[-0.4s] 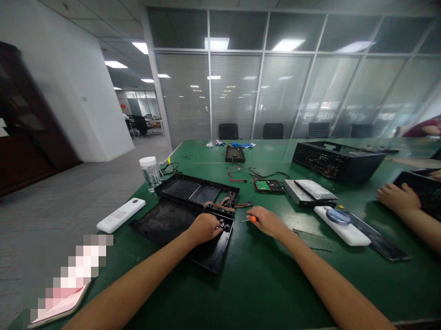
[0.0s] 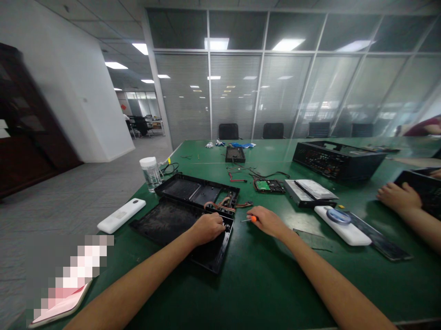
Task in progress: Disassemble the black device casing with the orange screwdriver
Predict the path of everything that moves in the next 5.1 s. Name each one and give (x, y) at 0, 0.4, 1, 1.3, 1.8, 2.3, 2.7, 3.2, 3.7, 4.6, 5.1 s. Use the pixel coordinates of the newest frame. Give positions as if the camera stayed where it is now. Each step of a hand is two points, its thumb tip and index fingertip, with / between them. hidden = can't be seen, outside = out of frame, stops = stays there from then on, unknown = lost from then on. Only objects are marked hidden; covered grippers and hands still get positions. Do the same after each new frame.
orange screwdriver: (254, 219) (254, 219) (256, 217) (257, 209) (256, 213) (245, 217) (241, 217) (235, 212) (239, 214) (222, 299) (246, 311)
flat black casing panel: (181, 231) (181, 231) (181, 228) (181, 230) (180, 230) (180, 230) (179, 230) (180, 230) (180, 231) (185, 234) (197, 251)
left hand: (224, 230)/(220, 232) (225, 228)/(225, 231) (229, 226)/(228, 230) (228, 229)/(228, 232) (225, 229)/(228, 226) (226, 229)/(231, 223) (226, 229)/(232, 220) (225, 230)/(232, 220) (226, 230)/(232, 219) (197, 201)/(204, 196) (204, 209)/(209, 206)
right hand: (251, 219)/(248, 216) (251, 218)/(247, 216) (253, 217)/(249, 215) (254, 211)/(253, 208) (264, 198)/(264, 204) (252, 208)/(252, 212) (242, 207)/(246, 209) (231, 203)/(239, 204) (239, 205)/(243, 207) (224, 289)/(215, 268) (253, 301)/(249, 298)

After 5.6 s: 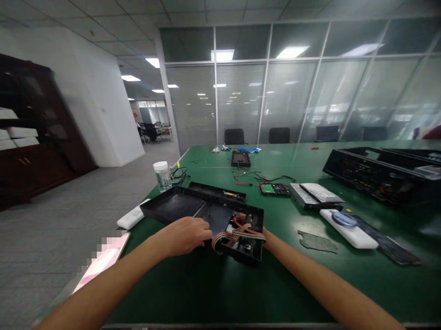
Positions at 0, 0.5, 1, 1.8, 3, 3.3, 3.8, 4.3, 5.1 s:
orange screwdriver: (263, 245) (269, 214) (246, 222) (245, 220) (257, 206) (256, 202) (255, 215) (253, 218) (242, 211)
black casing with ribbon wires: (203, 215) (196, 230) (194, 229) stops
left hand: (203, 244)/(206, 244) (192, 261)/(193, 259) (217, 217)/(214, 217) (215, 216)/(218, 214) (235, 227)/(239, 230) stops
right hand: (238, 219)/(233, 217) (276, 213)/(275, 215) (246, 227)/(244, 221) (246, 226)/(245, 225) (259, 214)/(260, 209) (270, 202)/(268, 201) (265, 206)/(264, 209) (262, 209)/(261, 212) (239, 198)/(247, 200)

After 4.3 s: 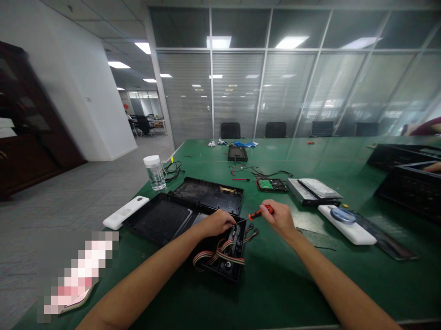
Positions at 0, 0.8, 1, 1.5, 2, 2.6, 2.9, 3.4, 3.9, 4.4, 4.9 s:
orange screwdriver: (252, 216) (241, 209) (240, 208) (243, 207) (259, 201) (246, 294) (247, 312) (251, 268) (261, 229) (268, 202) (257, 211)
flat black casing panel: (207, 194) (207, 194) (207, 194) (207, 194) (207, 194) (207, 194) (211, 192) (209, 185) (201, 228) (189, 233) (185, 228)
black casing with ribbon wires: (186, 227) (186, 228) (186, 228) (186, 228) (185, 228) (185, 231) (194, 237) (202, 228) (200, 207) (199, 191) (199, 191)
left hand: (233, 226)/(237, 227) (231, 226)/(235, 229) (231, 226)/(235, 228) (232, 226)/(236, 229) (232, 224)/(235, 225) (210, 217)/(212, 213) (210, 207)/(214, 203) (212, 203)/(216, 202) (195, 250)/(198, 253) (188, 255)/(189, 254) (230, 230)/(230, 226)
right hand: (261, 207)/(261, 210) (237, 196)/(245, 197) (238, 195)/(246, 197) (243, 196)/(250, 198) (273, 195)/(268, 200) (240, 283)/(237, 273) (250, 299)/(247, 289) (253, 265)/(254, 262) unknown

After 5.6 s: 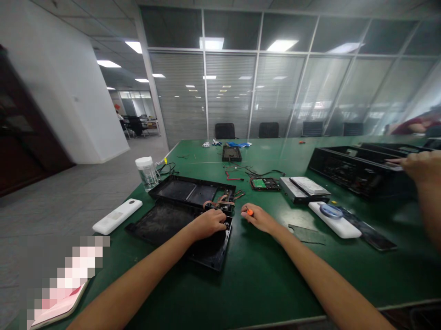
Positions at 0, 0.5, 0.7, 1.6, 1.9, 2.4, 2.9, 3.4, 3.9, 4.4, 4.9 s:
orange screwdriver: (249, 212) (250, 211) (251, 212) (251, 212) (251, 212) (250, 208) (253, 204) (251, 190) (247, 214) (240, 215) (230, 209)
left hand: (224, 229)/(223, 230) (224, 229)/(222, 230) (226, 229)/(223, 231) (219, 235)/(216, 240) (218, 234)/(218, 238) (228, 224)/(226, 226) (229, 226)/(227, 227) (226, 229)/(226, 231) (225, 228)/(229, 220) (225, 228)/(232, 209) (226, 228)/(231, 211)
right hand: (243, 214)/(244, 216) (243, 214)/(244, 216) (243, 213)/(244, 216) (243, 214)/(244, 215) (244, 213)/(244, 215) (245, 208)/(249, 214) (247, 205)/(252, 212) (256, 203)/(255, 197) (256, 202)/(257, 207) (245, 206)/(247, 209) (224, 196)/(232, 195)

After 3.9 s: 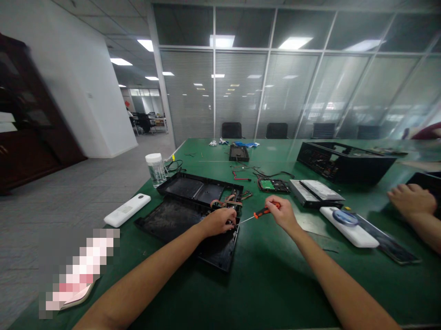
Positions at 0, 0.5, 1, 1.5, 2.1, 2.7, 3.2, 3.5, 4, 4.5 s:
orange screwdriver: (257, 215) (250, 216) (240, 209) (240, 208) (241, 209) (263, 194) (260, 229) (236, 316) (244, 279) (249, 247)
flat black casing panel: (185, 227) (187, 227) (188, 227) (188, 226) (188, 227) (186, 225) (188, 227) (200, 237) (207, 240) (214, 191)
black casing with ribbon wires: (201, 190) (201, 190) (201, 190) (201, 190) (201, 190) (201, 190) (201, 190) (202, 192) (200, 191) (202, 228)
left hand: (233, 228)/(237, 220) (233, 228)/(241, 209) (233, 228)/(240, 211) (234, 228)/(239, 215) (234, 229)/(239, 217) (235, 227)/(243, 220) (234, 225)/(238, 220) (209, 202)/(214, 198) (212, 211)/(217, 206) (203, 261)/(208, 261)
right hand: (267, 204)/(267, 208) (255, 207)/(257, 210) (235, 195)/(242, 195) (236, 201)/(241, 201) (239, 200)/(242, 198) (274, 189)/(268, 194) (249, 233)/(248, 237) (242, 311)/(228, 273) (253, 279)/(249, 275) (242, 220)/(241, 211)

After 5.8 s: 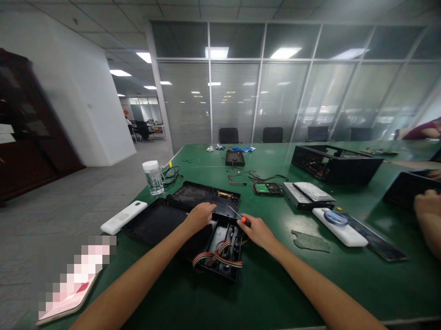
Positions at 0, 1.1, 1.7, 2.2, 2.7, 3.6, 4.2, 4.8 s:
orange screwdriver: (243, 219) (253, 207) (255, 217) (250, 218) (237, 211) (237, 210) (270, 193) (250, 268)
left hand: (212, 213)/(217, 210) (230, 228)/(232, 231) (230, 229)/(234, 228) (231, 228)/(235, 229) (230, 228)/(234, 231) (229, 228)/(233, 230) (222, 221)/(225, 221) (212, 214)/(213, 208)
right hand: (240, 222)/(240, 216) (264, 202)/(263, 202) (264, 204)/(265, 209) (258, 208)/(260, 211) (239, 208)/(240, 205) (234, 201)/(244, 203) (269, 201)/(270, 203) (241, 263)/(241, 263)

